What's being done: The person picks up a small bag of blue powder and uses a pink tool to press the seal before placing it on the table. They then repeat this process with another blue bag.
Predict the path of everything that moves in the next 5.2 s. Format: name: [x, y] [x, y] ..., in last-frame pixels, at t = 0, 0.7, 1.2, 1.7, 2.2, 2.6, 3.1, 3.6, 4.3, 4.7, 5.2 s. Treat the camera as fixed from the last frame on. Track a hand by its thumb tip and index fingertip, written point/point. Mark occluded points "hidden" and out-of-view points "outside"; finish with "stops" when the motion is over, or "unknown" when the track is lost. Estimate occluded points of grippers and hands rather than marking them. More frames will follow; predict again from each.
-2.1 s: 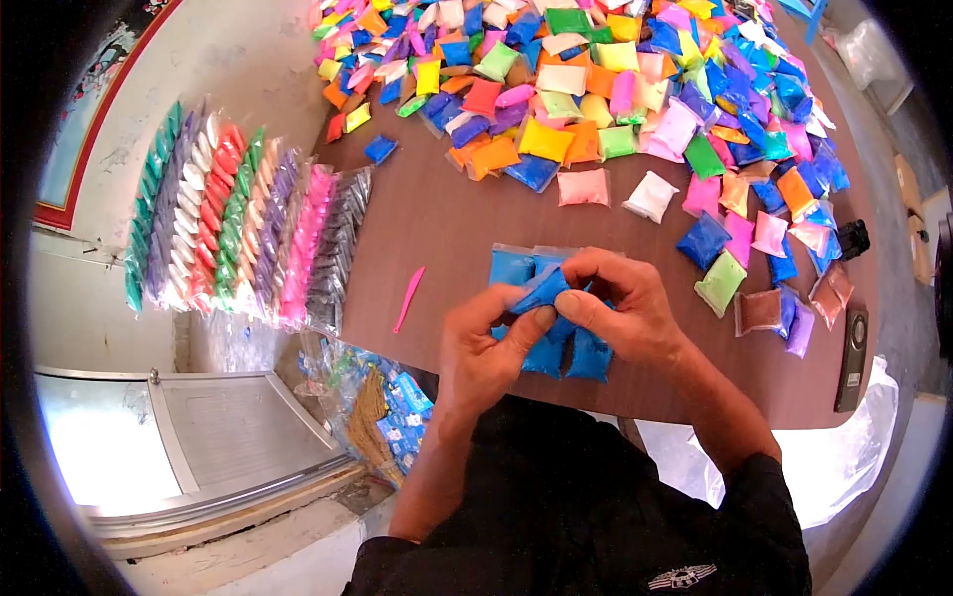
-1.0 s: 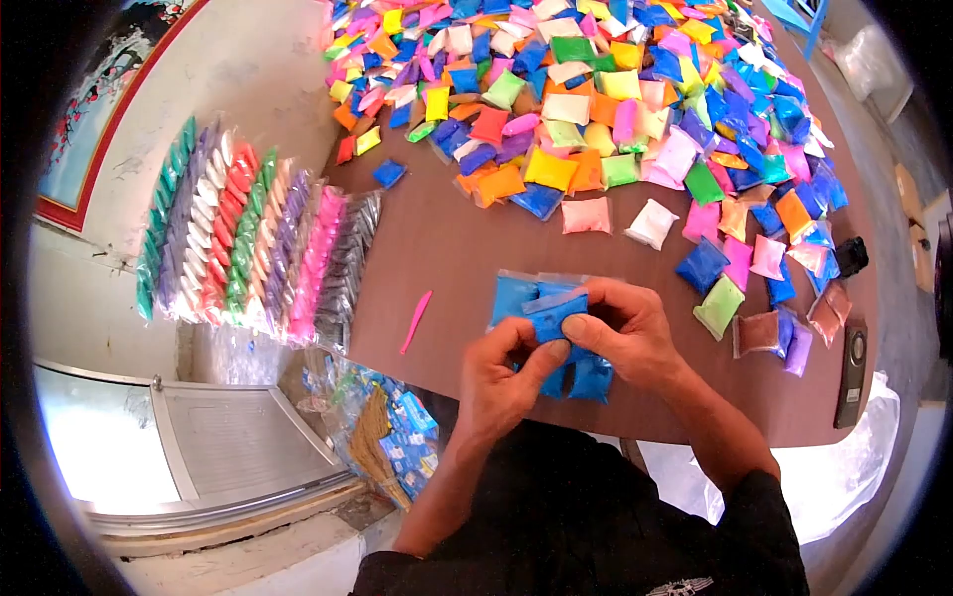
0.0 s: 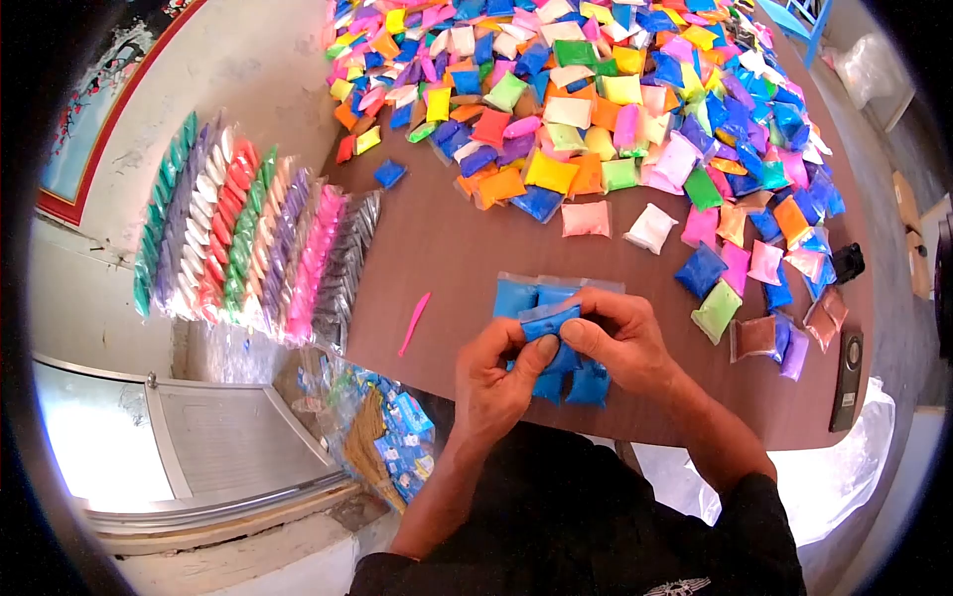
small blue bag: [548, 320] [544, 342] [468, 408] [442, 425] [437, 425] [435, 427] [431, 434] [430, 439] [442, 445] [603, 406] [678, 392]
left hand: [548, 344]/[541, 340] [534, 359]/[539, 351] [455, 409]/[458, 395] [434, 438]/[440, 432] [433, 442]/[434, 445] [432, 445]/[432, 443] [423, 441]/[423, 436] [420, 437]/[423, 434] [406, 426]/[412, 421] [404, 342]/[390, 333] [392, 324]/[389, 322]
right hand: [566, 332]/[558, 328] [557, 349]/[553, 339] [477, 410]/[474, 400] [446, 429]/[443, 416] [443, 429]/[441, 416] [439, 431]/[438, 417] [435, 438]/[432, 424] [433, 441]/[426, 427] [443, 447]/[441, 421] [611, 402]/[618, 376] [693, 397]/[703, 375]

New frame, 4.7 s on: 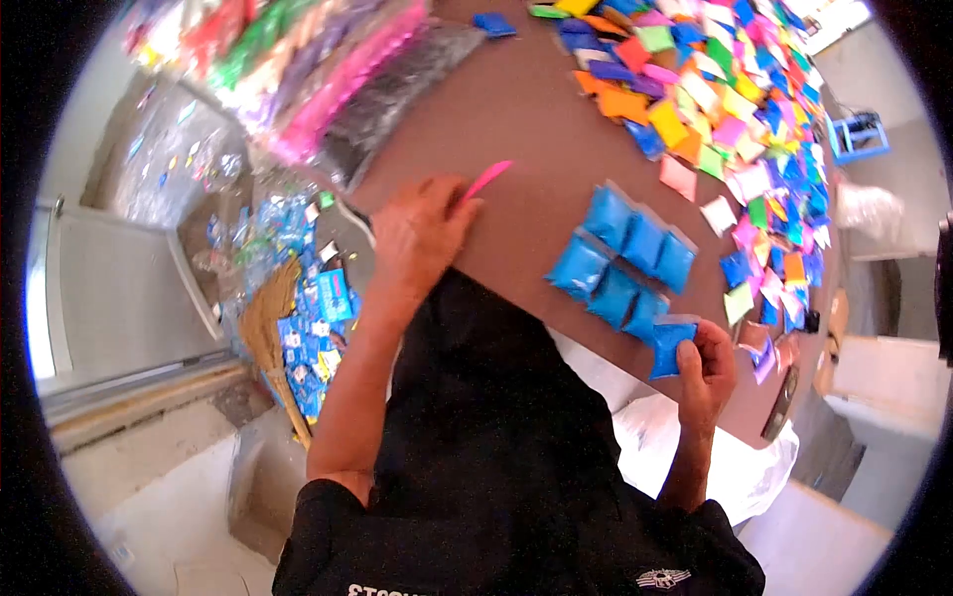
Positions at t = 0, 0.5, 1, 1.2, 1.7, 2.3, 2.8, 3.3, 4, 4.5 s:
small blue bag: [672, 346] [702, 355] [705, 346] [707, 347] [706, 355] [713, 377] stops
pink plastic knife tool: [479, 185] [472, 166] [471, 148] [467, 145] [676, 324] [692, 371] [700, 359] [718, 358] [704, 388] [699, 386]
left hand: [474, 205]/[457, 188] [460, 178]/[452, 174] [466, 162]/[460, 158] [460, 157]/[452, 152] [672, 337]/[680, 327] [683, 380]/[692, 376] [697, 366]/[700, 364] [710, 370]/[716, 364] [699, 396]/[699, 395] [695, 394]/[696, 389]
right hand: [687, 344]/[692, 323] [713, 364]/[725, 349] [702, 368]/[712, 356] [703, 370]/[714, 357] [695, 379]/[708, 364] [702, 397]/[714, 388] [703, 396]/[715, 388] [705, 397]/[714, 389] [707, 392]/[717, 395] [706, 389]/[715, 392]

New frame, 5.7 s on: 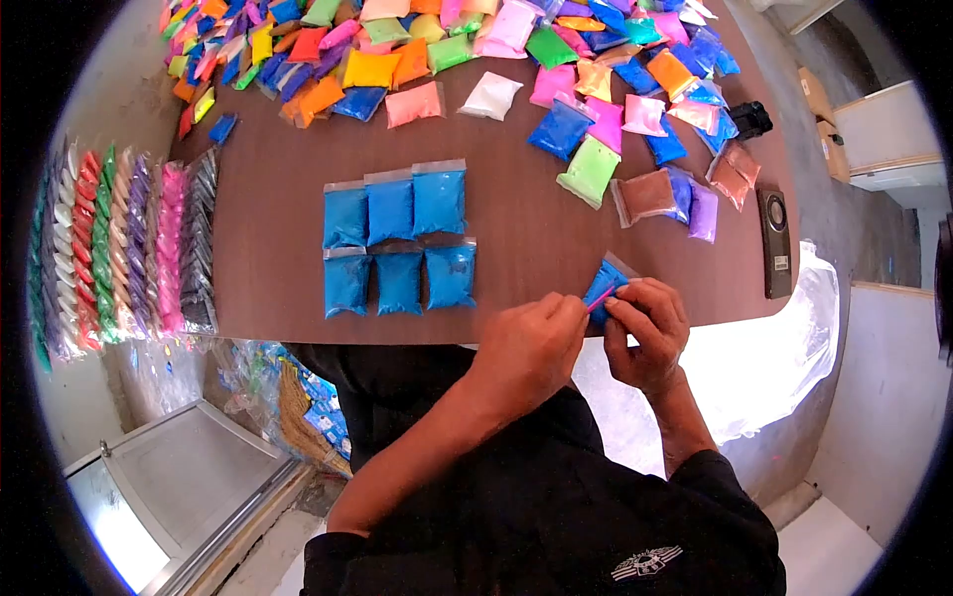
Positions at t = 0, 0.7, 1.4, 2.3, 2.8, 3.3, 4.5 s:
pink plastic knife tool: [593, 305] [579, 276] [563, 274] [603, 282] [618, 277] [625, 252] [599, 280]
left hand: [581, 323]/[574, 321] [565, 290]/[558, 290] [557, 293]/[546, 292] [590, 297]/[584, 295] [593, 292]/[590, 287] [596, 274]/[598, 268] [588, 294]/[578, 296]
right hand: [615, 315]/[613, 304] [613, 296]/[616, 287] [606, 300]/[615, 281] [632, 284]/[640, 274] [628, 284]/[635, 280] [628, 284]/[634, 279] [624, 286]/[629, 273]

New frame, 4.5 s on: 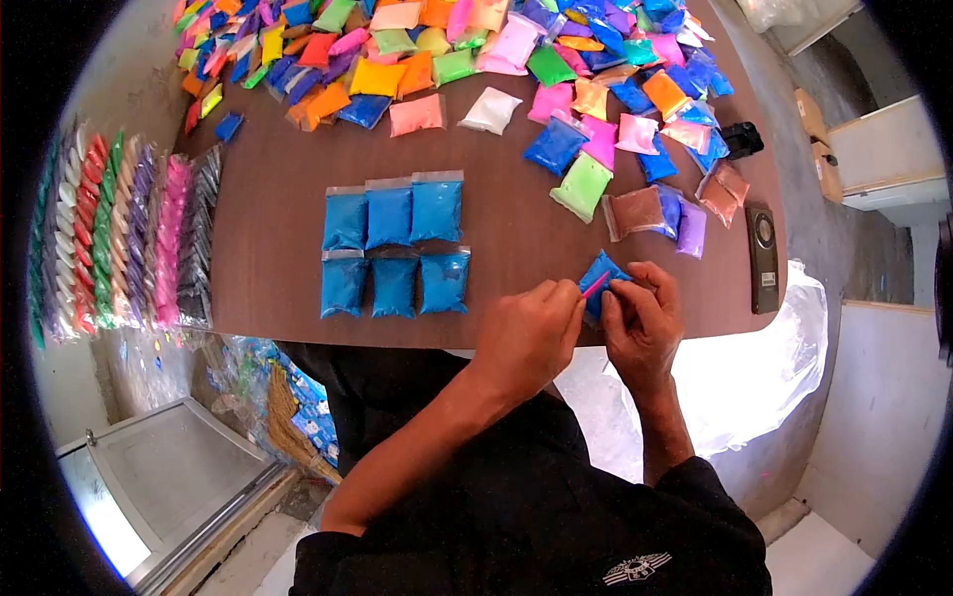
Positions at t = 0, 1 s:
pink plastic knife tool: [588, 291] [452, 300]
left hand: [577, 304]/[567, 305] [441, 327]/[436, 318]

